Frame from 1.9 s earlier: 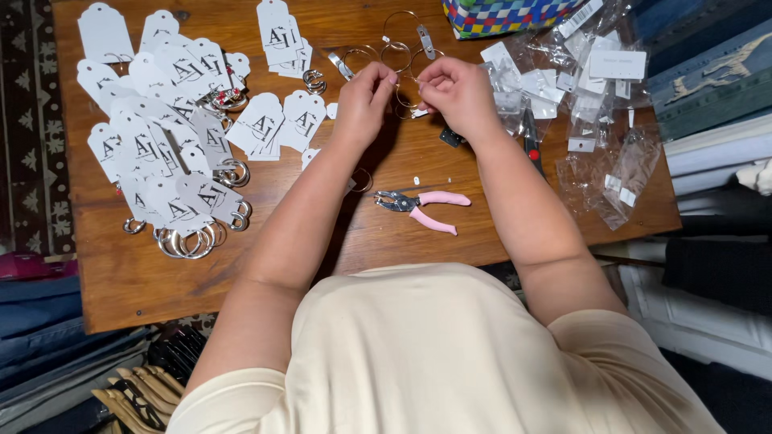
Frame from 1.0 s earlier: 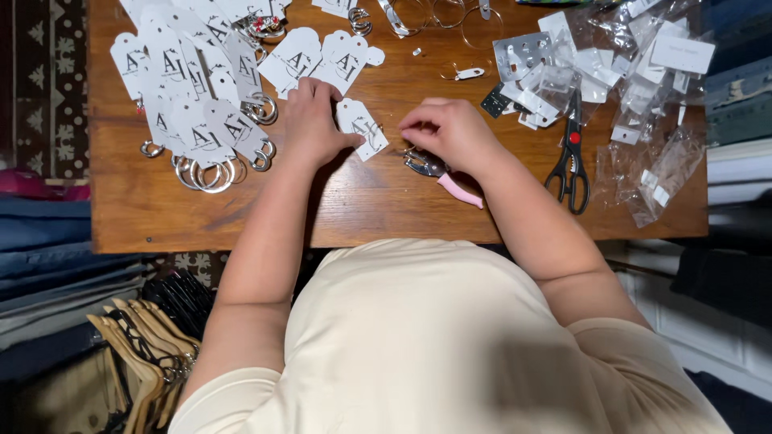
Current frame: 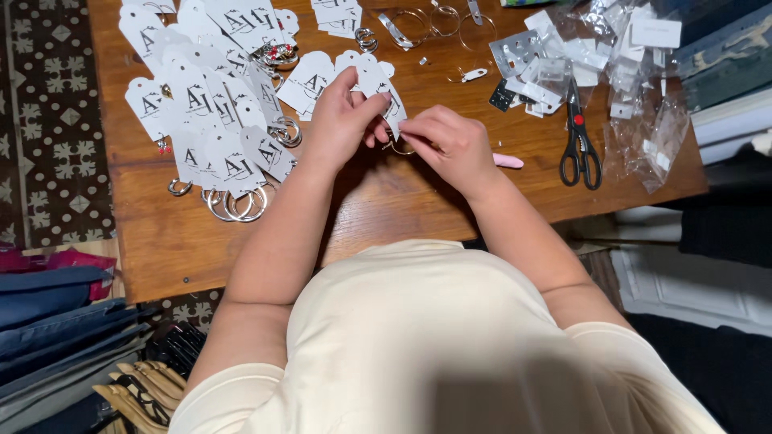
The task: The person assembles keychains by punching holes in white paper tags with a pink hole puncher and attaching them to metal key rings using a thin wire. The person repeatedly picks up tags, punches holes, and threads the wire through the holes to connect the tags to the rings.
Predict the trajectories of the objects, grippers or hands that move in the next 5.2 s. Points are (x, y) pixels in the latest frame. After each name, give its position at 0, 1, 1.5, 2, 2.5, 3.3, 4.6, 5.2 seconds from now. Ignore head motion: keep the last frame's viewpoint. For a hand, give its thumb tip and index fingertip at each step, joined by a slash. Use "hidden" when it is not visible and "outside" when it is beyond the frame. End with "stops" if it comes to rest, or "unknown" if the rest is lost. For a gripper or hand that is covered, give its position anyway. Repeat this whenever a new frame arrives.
white paper tag with AJ logo: (380, 94) (376, 87) (376, 83) (394, 85) (392, 121) (372, 69) (382, 122) (112, 111)
small thin gold hoop: (403, 142) (398, 121) (397, 127) (393, 122) (386, 136) (399, 117) (385, 153) (151, 151)
small thin gold hoop: (388, 141) hidden hidden hidden (379, 147) (370, 122) (376, 154) (143, 158)
left hand: (388, 96)/(373, 81) (385, 109)/(384, 114) (391, 120)/(383, 121) (383, 105)/(385, 116) (379, 121)/(371, 140) (362, 92)/(359, 96) (380, 127)/(373, 121) (91, 102)/(104, 92)
right hand: (403, 133)/(400, 127) (400, 121)/(398, 114) (400, 122)/(398, 114) (398, 124)/(395, 112) (389, 139)/(389, 132) (400, 126)/(401, 122) (396, 140)/(396, 132) (393, 140)/(388, 135)

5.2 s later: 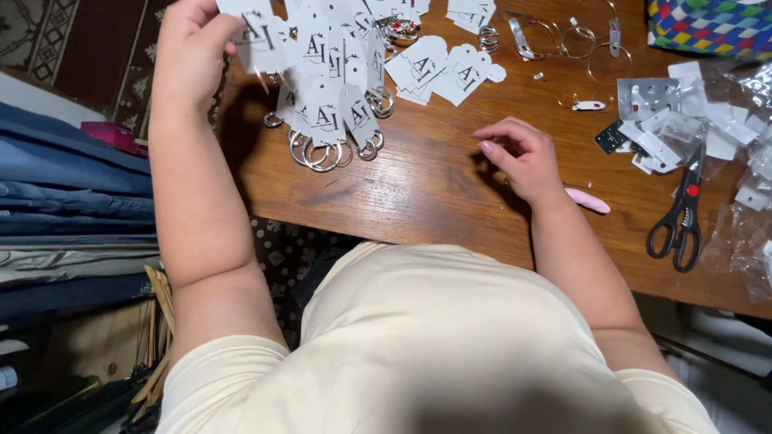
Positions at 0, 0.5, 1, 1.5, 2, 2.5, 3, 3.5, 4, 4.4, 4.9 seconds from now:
white paper tag with AJ logo: (255, 34) (280, 100) (280, 110) stops
white paper tag with AJ logo: (464, 75) (464, 75) (464, 75) (459, 74) (465, 107) (470, 90) (476, 99) (481, 107) stops
pink-handled hole punch: (583, 199) (583, 199) (583, 199) (583, 199) (583, 199) (545, 184) (514, 172) stops
small thin gold hoop: (270, 78) (283, 144) stops
small thin gold hoop: (262, 82) (283, 144) stops
left hand: (240, 23)/(252, 18) (272, 91)/(265, 64) (290, 65)/(280, 34) (415, 89)/(415, 75) (474, 119)/(469, 130) (479, 110)/(476, 121) (485, 124)/(477, 133) (487, 128)/(479, 138) (486, 128)/(480, 138) (488, 129)/(483, 137) (481, 125)/(468, 142)
right hand: (481, 144)/(478, 138) (481, 142)/(479, 135) (561, 111)/(561, 103) (449, 103)/(475, 84) (493, 150)/(491, 131) (535, 215)/(551, 180) (513, 204)/(503, 173) (508, 187)/(503, 174) (507, 185)/(503, 177) (509, 187)/(506, 181) (511, 207)/(500, 175)

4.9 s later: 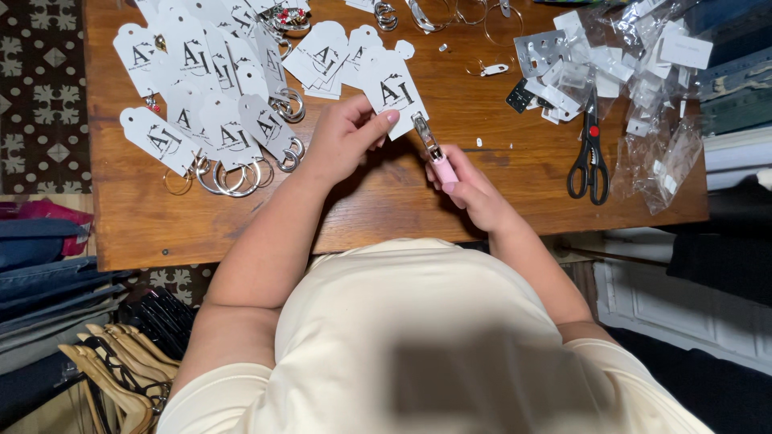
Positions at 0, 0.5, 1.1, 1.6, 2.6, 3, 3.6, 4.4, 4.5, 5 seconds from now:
white paper tag with AJ logo: (393, 93) (387, 88) (396, 89) (393, 90) (396, 94) (393, 92) (381, 83) (385, 118) (384, 123) (391, 132)
pink-handled hole punch: (437, 154) (434, 169) (419, 177) (415, 172) (416, 173) (415, 179) (427, 186) (453, 173) stops
small thin metal hoop: (470, 10) (470, 10) (470, 10) (470, 10) (470, 10) (470, 10) (470, 10) (468, 1) outside (405, 128)
left hand: (394, 113)/(386, 133) (390, 112)/(384, 126) (395, 115)/(387, 126) (397, 115)/(387, 122) (401, 120)/(391, 127) (398, 118)/(389, 123) (382, 100)/(384, 103) (378, 134)/(359, 144) (378, 124)/(356, 140) (398, 128)/(397, 119)
right hand: (442, 187)/(424, 156) (449, 196)/(410, 166) (442, 188)/(402, 169) (420, 202)/(405, 168) (418, 199)/(408, 182) (433, 200)/(401, 177) (435, 198)/(426, 172) (473, 16)/(473, 12) (474, 11)/(475, 11) (412, 131)/(410, 130)

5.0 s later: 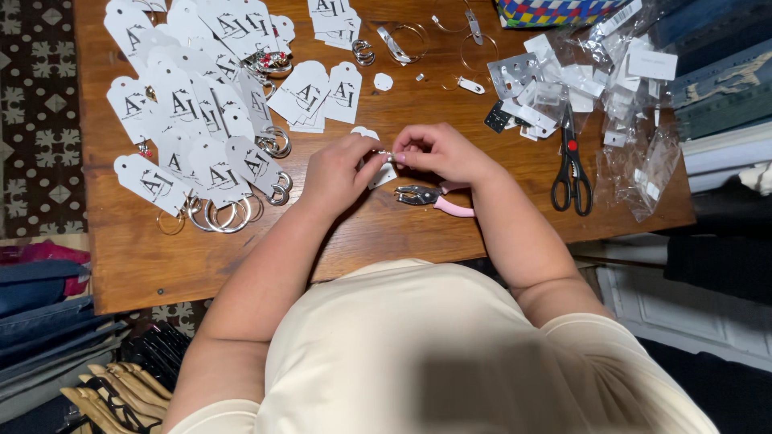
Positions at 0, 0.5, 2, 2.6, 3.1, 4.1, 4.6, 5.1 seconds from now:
small thin metal hoop: (388, 157) (425, 107) hidden hidden hidden (456, 102) stops
large thin wire hoop: (409, 42) (409, 42) (395, 117) (404, 118) (425, 121) (434, 102) (414, 142) (409, 141)
large thin wire hoop with white plastic strip: (401, 45) (401, 45) (388, 107) (392, 111) (398, 122) (391, 130) (400, 137) (389, 142)
left hand: (383, 155)/(382, 148) (378, 155)/(378, 141) (371, 102)/(373, 103) (362, 100)/(379, 107) (387, 111)/(396, 106) (393, 132)/(396, 124) (407, 134)/(402, 135) (373, 117)/(377, 133)
right hand: (396, 158)/(395, 157) (425, 123)/(425, 115) (419, 102)/(416, 100) (418, 105)/(418, 100) (423, 99)/(420, 96) (441, 80)/(440, 76) (411, 125)/(404, 125) (409, 120)/(399, 116)

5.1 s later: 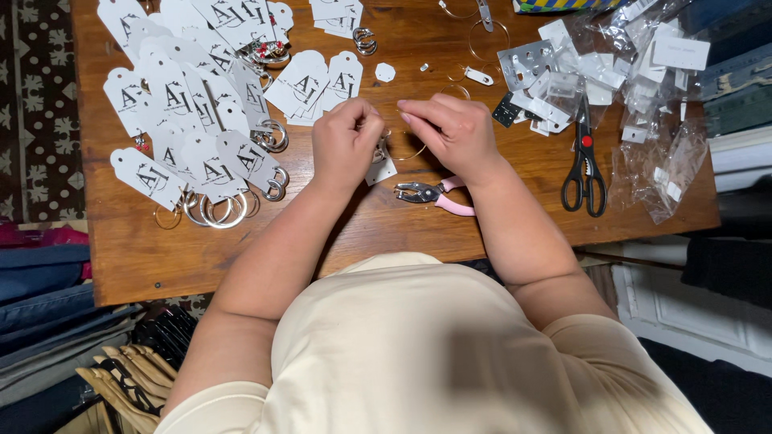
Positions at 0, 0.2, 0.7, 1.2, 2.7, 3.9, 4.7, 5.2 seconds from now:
large thin wire hoop: (407, 136) (409, 133) (425, 116) (422, 147) (427, 100) (407, 103) (461, 98) (424, 110)
large thin wire hoop with white plastic strip: (386, 136) (388, 130) (403, 136) (403, 143) (412, 129) (391, 120) (422, 89) (416, 96)
left hand: (370, 110)/(374, 127) (374, 113)/(387, 120) (411, 170)/(407, 123) (392, 141)/(394, 138) (394, 127)/(397, 125) (381, 93)/(386, 94) (403, 80)/(410, 83) (411, 87)/(417, 94)
right hand: (406, 113)/(396, 110) (408, 110)/(397, 108) (425, 96)/(420, 88) (414, 128)/(408, 122) (419, 95)/(417, 77) (413, 102)/(419, 104) (456, 87)/(447, 86) (427, 93)/(427, 96)

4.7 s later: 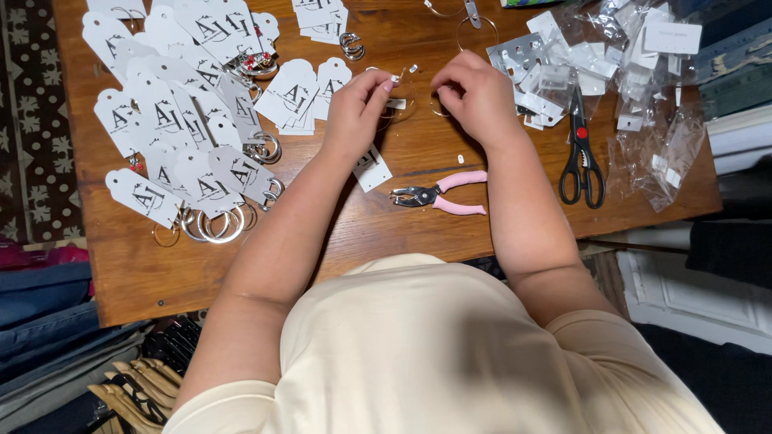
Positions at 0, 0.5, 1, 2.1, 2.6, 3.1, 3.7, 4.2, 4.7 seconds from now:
white paper tag with AJ logo: (369, 168) (369, 168) (369, 168) (369, 168) (363, 157) (335, 116) (344, 122) (345, 123) (347, 100)
large thin wire hoop: (449, 96) (411, 112) (417, 109) (417, 108) (410, 112) (402, 131) (406, 129) (400, 132) (390, 132)
left hand: (388, 83)/(396, 85) (397, 90)/(403, 96) (399, 94)/(398, 97) (396, 90)/(396, 96) (363, 168)/(338, 128) (337, 119)/(328, 104) (345, 124)/(336, 114) (347, 122)/(338, 112) (326, 106)/(349, 80)
right hand: (442, 86)/(434, 86) (413, 94)/(413, 97) (417, 89)/(416, 90) (420, 95)/(419, 92) (416, 96)/(414, 96) (397, 123)/(399, 122) (390, 122)/(394, 121) (391, 116)/(391, 109) (386, 121)/(385, 112)

